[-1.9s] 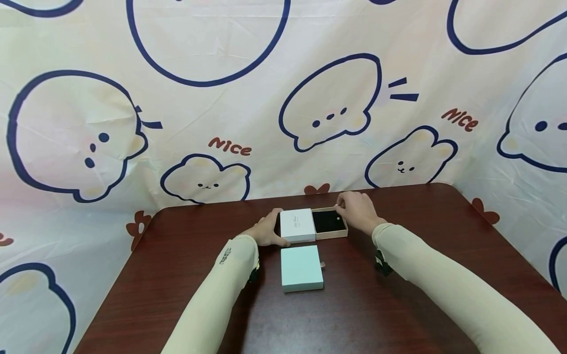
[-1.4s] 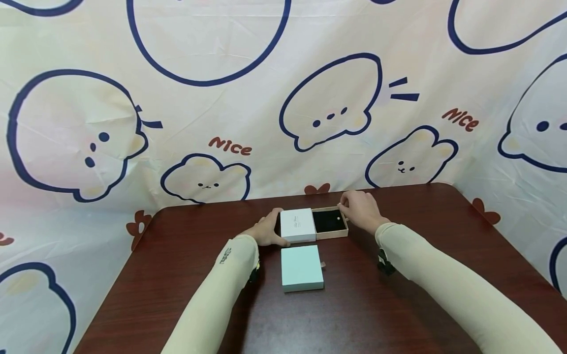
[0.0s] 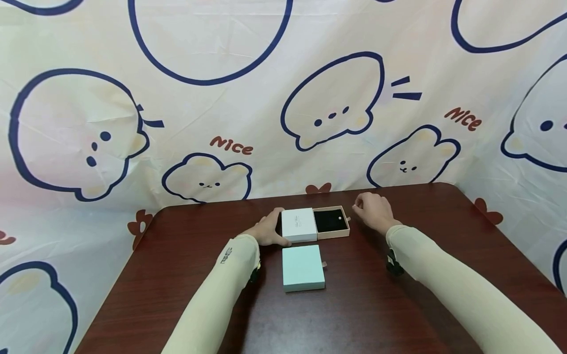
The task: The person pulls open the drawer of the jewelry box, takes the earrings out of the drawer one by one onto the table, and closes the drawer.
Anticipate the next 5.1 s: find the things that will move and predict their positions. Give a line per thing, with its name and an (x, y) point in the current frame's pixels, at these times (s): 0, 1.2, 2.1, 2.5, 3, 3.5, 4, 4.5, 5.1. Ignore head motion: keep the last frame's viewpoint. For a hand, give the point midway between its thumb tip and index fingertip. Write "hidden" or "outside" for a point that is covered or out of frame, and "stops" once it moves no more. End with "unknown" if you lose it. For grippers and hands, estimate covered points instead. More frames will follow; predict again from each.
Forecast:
small pearl earring: (353, 206) (357, 211) (361, 214) (364, 216) stops
right hand: (349, 207) (352, 211) (355, 212) stops

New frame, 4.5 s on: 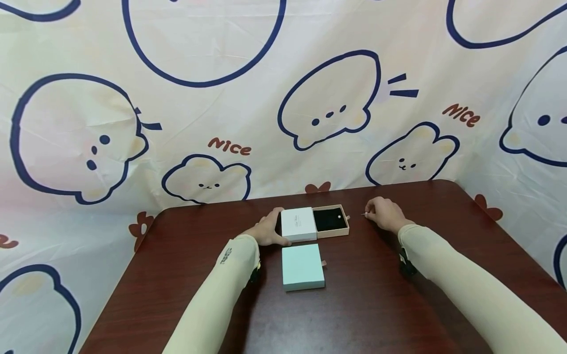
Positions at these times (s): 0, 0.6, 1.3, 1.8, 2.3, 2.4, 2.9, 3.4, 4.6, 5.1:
right hand: (361, 215) (358, 211) (357, 207) (351, 204) (344, 205) (343, 206) (337, 210) (334, 213) (332, 217) (332, 217)

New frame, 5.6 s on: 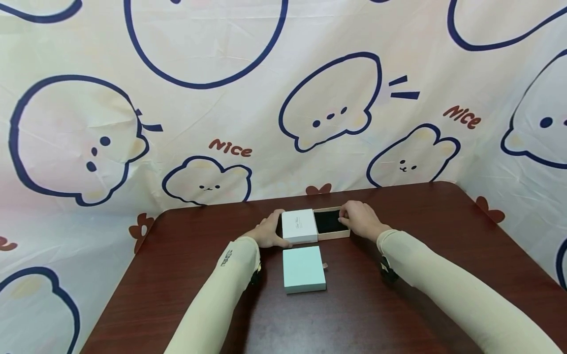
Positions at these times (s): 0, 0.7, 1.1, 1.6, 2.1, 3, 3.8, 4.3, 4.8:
small pearl earring: (340, 218) (340, 218) (340, 217) (340, 215) (340, 214) (342, 213) (347, 210) (352, 209) (357, 210)
right hand: (333, 220) (334, 218) (334, 217) (334, 215) (335, 215) (337, 215) (342, 212) (348, 211) (353, 212)

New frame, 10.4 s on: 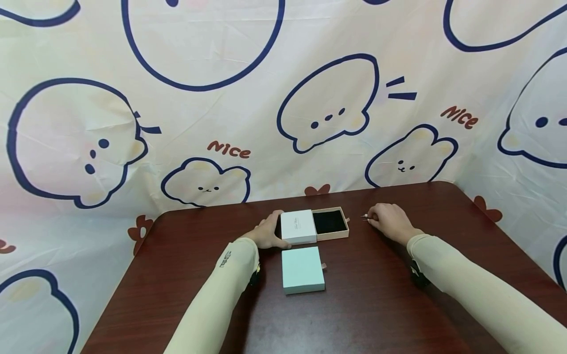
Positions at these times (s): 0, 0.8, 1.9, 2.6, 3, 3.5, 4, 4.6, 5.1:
right hand: (363, 220) (363, 221) (363, 222) (360, 222) (356, 223) (351, 221) (347, 221) (342, 220) (341, 221)

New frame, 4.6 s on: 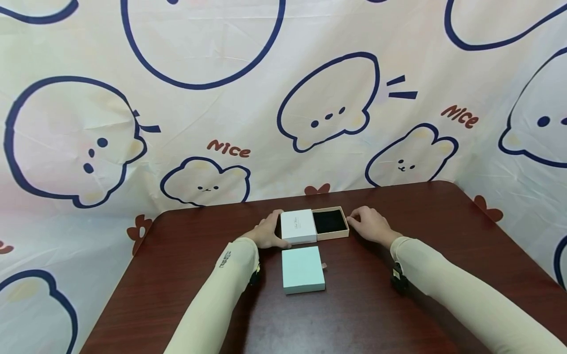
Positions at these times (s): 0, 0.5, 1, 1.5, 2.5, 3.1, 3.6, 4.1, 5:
right hand: (342, 219) (341, 220) (341, 221) (339, 220) (335, 222) (333, 223) (331, 223) (328, 223) (323, 224)

